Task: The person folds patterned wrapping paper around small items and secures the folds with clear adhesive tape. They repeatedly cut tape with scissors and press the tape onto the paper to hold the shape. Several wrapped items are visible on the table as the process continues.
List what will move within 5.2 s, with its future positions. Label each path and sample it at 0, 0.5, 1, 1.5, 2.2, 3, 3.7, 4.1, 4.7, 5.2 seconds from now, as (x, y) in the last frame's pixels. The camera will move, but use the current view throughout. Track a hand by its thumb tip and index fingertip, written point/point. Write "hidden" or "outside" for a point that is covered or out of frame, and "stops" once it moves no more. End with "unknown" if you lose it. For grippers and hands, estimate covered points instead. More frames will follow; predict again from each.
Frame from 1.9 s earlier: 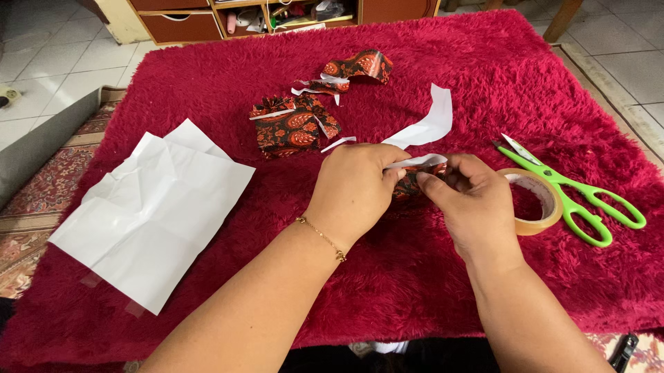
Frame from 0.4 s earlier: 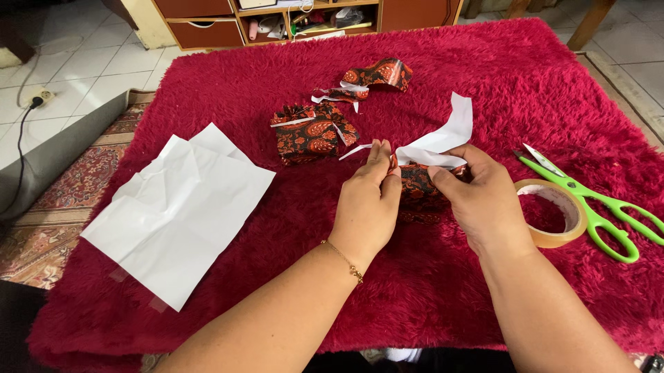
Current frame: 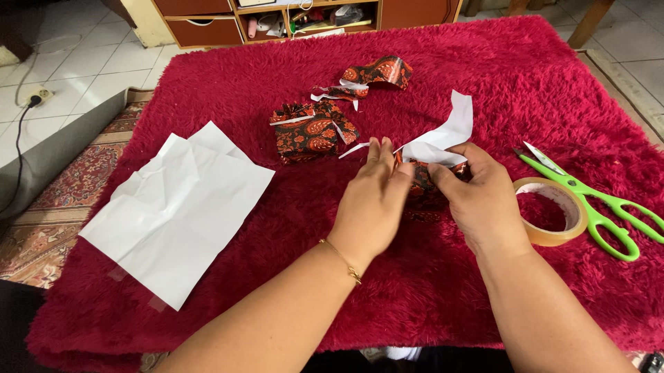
small box in patterned wrapping paper: (423, 186) (413, 188) (418, 180) (419, 180) (420, 181) (408, 182) (409, 187) stops
left hand: (405, 167)/(386, 144) (381, 157)/(397, 150) (393, 168)/(386, 166) (393, 160)/(386, 161) (393, 161)/(382, 154) (398, 164)/(398, 149) (388, 172)/(389, 149) (395, 173)/(404, 169) (396, 169)/(405, 166) (402, 172)/(408, 171)
right hand: (431, 167)/(430, 151) (432, 167)/(432, 152) (439, 164)/(444, 163) (439, 164)/(440, 158) (436, 163)/(447, 152) (422, 170)/(408, 164) (428, 173)/(443, 135) (440, 172)/(458, 154) (444, 172)/(453, 168) (448, 173)/(457, 165)

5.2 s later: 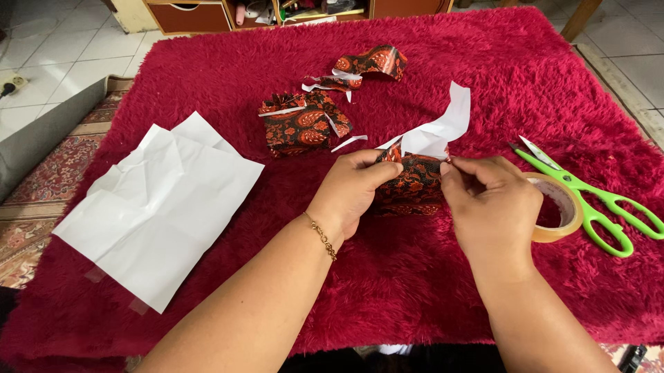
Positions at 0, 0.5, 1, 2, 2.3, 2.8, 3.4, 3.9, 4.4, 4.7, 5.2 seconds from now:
small box in patterned wrapping paper: (412, 182) (404, 184) (404, 184) (451, 201) (457, 208) (447, 194) (476, 204) stops
roll of clear adhesive tape: (548, 207) (548, 207) (548, 207) (548, 207) (548, 207) (548, 207) (542, 208) (548, 235) (575, 255) (576, 261) (571, 268)
left hand: (399, 167)/(405, 165) (397, 168)/(405, 168) (392, 168)/(402, 164) (419, 187)/(446, 158) (420, 195)/(486, 144) (409, 192)/(466, 133) (449, 201)/(481, 163) (508, 247)/(550, 201) (535, 272)/(533, 239) (532, 272)/(535, 249) (527, 272)/(524, 260)
right hand: (447, 168)/(456, 160) (441, 190)/(431, 165) (445, 203)/(441, 168) (460, 200)/(455, 173) (460, 192)/(464, 179) (576, 189)/(594, 153) (550, 244)/(551, 229) (559, 285)/(569, 270) (576, 308)/(584, 294) (585, 315)/(585, 302) (580, 323)/(580, 308)

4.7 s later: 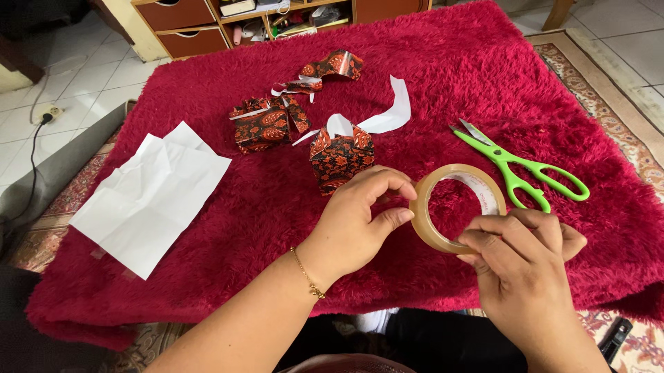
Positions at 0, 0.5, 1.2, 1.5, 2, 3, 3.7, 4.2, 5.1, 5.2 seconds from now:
roll of clear adhesive tape: (458, 208) (454, 214) (435, 224) (428, 224) (419, 218) (419, 215) (425, 220) (426, 221) (412, 216) (414, 212)
green-handled scissors: (508, 161) (508, 161) (508, 161) (508, 161) (508, 161) (518, 176) (515, 188) (507, 192) (506, 168) (506, 168)
left hand: (413, 216)/(410, 196) (409, 217)/(403, 206) (398, 207)/(398, 204) (404, 202)/(408, 183) (409, 196)/(412, 190) (415, 213)/(417, 185) (422, 217)/(429, 185) (424, 220)/(430, 188) (402, 218)/(414, 140) (399, 219)/(407, 141)
right hand: (469, 253)/(462, 240) (466, 260)/(459, 245) (430, 264)/(437, 249) (417, 258)/(428, 242) (438, 246)/(438, 221) (557, 216)/(572, 188) (570, 219)/(564, 189) (571, 214)/(562, 193) (470, 203)/(477, 166) (425, 200)/(422, 169)

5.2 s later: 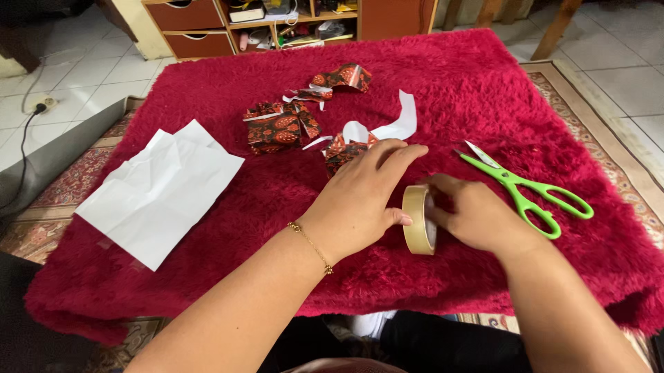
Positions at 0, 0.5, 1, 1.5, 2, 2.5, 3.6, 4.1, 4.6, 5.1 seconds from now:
small box in patterned wrapping paper: (344, 154) (344, 154) (344, 154) (344, 154) (356, 167) stops
roll of clear adhesive tape: (420, 220) (441, 197) (441, 197) (441, 197) (441, 197) (441, 197) (441, 197) (441, 197) (456, 195) (456, 211)
piece of clear tape: hidden hidden (357, 149) (384, 132) (381, 149) (369, 152) hidden hidden hidden hidden
left hand: (411, 224)/(423, 151) (298, 148)/(357, 148) (273, 153)/(354, 150) (313, 140)/(322, 117) (342, 155)/(348, 144) (344, 158)/(352, 153) (345, 161)/(352, 158) (344, 157)/(352, 154) (313, 131)/(310, 113) (413, 206)/(422, 166)
right hand: (430, 210)/(427, 180) (435, 163)/(434, 147) (377, 156)/(375, 148) (391, 136)/(389, 133) (388, 154)/(386, 156) (379, 156)/(384, 157) (371, 157)/(375, 144) (396, 137)/(397, 119) (460, 227)/(458, 199) (464, 245)/(470, 230)

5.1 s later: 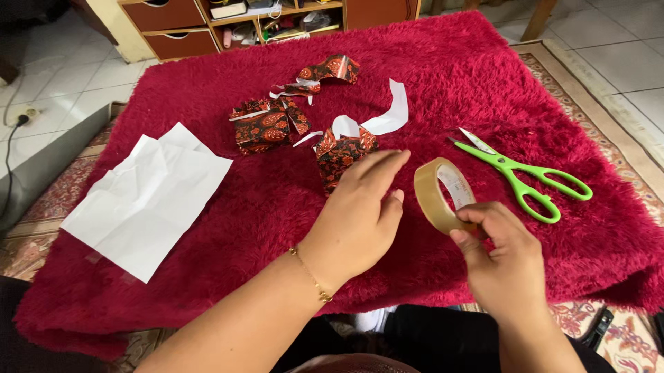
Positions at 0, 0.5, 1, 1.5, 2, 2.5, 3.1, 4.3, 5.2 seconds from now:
roll of clear adhesive tape: (445, 197) (447, 206) (437, 215) (445, 230) (439, 228) (436, 224) (436, 225) (430, 228) (426, 220)
green-handled scissors: (509, 168) (509, 168) (509, 168) (509, 168) (519, 179) (521, 184) (564, 184) (510, 190) (502, 169)
left hand: (399, 194)/(407, 152) (415, 208)/(415, 187) (416, 203)/(419, 193) (431, 218)/(432, 211) (431, 212)/(429, 193) (428, 205)/(426, 182) (432, 211)/(432, 181) (429, 210)/(430, 178) (427, 208)/(434, 137)
right hand: (455, 231)/(460, 216) (449, 240)/(452, 226) (430, 241)/(437, 231) (540, 198)/(559, 173) (547, 208)/(561, 182) (547, 224)/(563, 185) (598, 220)/(579, 172) (547, 223)/(537, 189) (528, 201)/(538, 175)

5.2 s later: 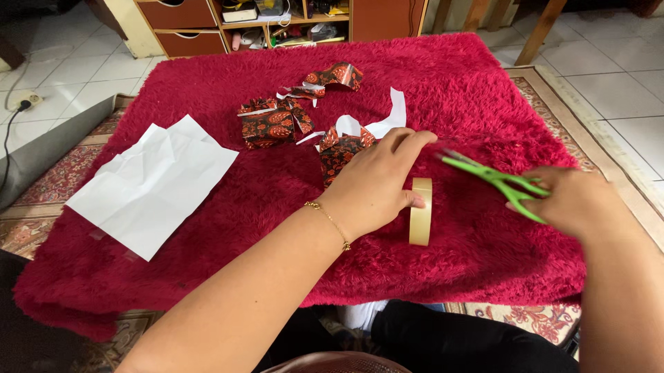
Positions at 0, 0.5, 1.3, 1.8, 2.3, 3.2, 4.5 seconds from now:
small box in patterned wrapping paper: (342, 153) (342, 153) (342, 153) (342, 153) (342, 153) (361, 148) (367, 164)
roll of clear adhesive tape: (421, 211) (412, 209) (369, 163) (339, 131) (339, 131) (339, 131) hidden
green-handled scissors: (495, 177) (473, 176) stops
piece of clear tape: hidden hidden (327, 125) (320, 130) (359, 91) (383, 137) hidden
left hand: (422, 205)/(432, 137) (417, 211)/(416, 147) (295, 145)/(328, 135) (270, 136)/(315, 130) (308, 107)/(299, 76) (339, 153)/(329, 126) (354, 163)/(353, 159)
right hand: (517, 208)/(528, 185) (430, 248)/(435, 213) (383, 166)/(382, 150) (335, 137)/(332, 133) (366, 97)/(366, 97) (389, 148)/(387, 148) (367, 156)/(369, 154)

